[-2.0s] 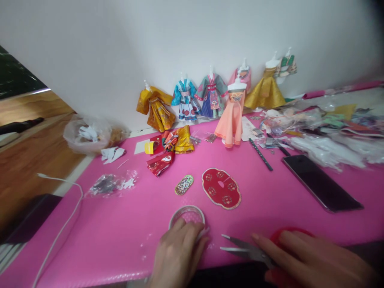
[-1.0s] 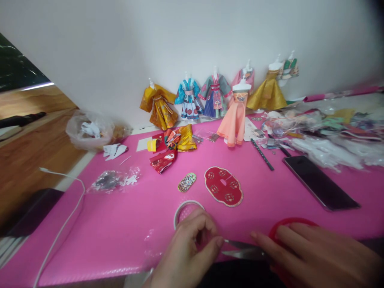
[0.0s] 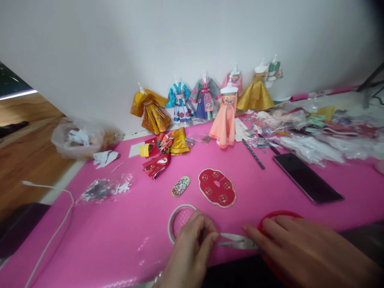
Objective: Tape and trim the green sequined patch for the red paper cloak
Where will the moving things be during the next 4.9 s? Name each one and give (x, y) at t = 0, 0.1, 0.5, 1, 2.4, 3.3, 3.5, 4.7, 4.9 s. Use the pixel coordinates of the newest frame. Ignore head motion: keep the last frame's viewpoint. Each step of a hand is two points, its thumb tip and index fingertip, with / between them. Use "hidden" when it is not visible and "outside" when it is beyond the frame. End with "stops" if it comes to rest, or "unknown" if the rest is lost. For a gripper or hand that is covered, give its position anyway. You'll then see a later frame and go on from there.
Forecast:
red-handled scissors: (257, 242) (258, 242) (257, 237) (255, 181) (254, 178) stops
thin white tape strip: (224, 234) (224, 234) (224, 234) (217, 235) (238, 236) (232, 205) (229, 209) stops
left hand: (216, 229)/(214, 242) (217, 230)/(214, 244) (218, 231)/(214, 245) (215, 233)/(208, 246) (236, 233)/(229, 245) (226, 225)/(228, 211) stops
right hand: (278, 237)/(255, 239) (279, 238)/(256, 240) (277, 239)/(251, 232) (258, 186)/(254, 179) (245, 230)/(250, 241) (238, 200)/(240, 205) (237, 205)/(237, 209) stops

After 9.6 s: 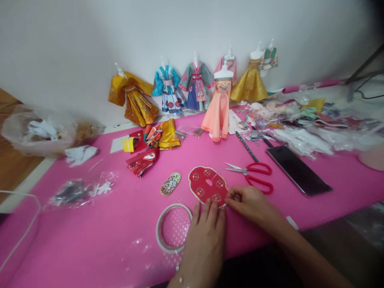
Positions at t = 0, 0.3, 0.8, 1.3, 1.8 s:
left hand: (222, 225)/(225, 208) (221, 225)/(224, 209) (217, 225)/(224, 209) (214, 225)/(224, 210) (198, 231)/(203, 225)

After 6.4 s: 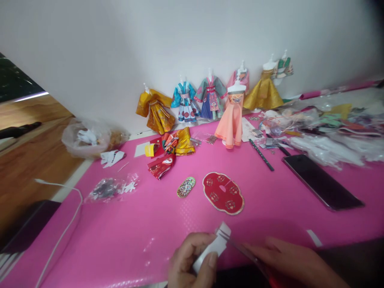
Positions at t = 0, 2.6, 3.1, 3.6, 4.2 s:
red-handled scissors: hidden hidden hidden (260, 255) (269, 249)
white tape roll: hidden hidden hidden (202, 242) (179, 227)
thin white tape strip: hidden hidden hidden (224, 231) (233, 233)

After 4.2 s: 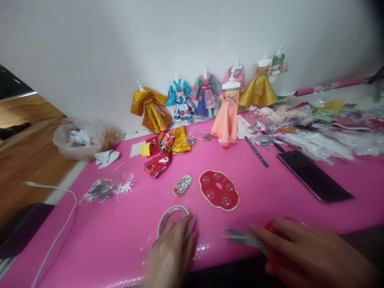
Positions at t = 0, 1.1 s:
thin white tape strip: (229, 230) (224, 239)
left hand: (192, 230)/(192, 218) (215, 238)/(222, 244)

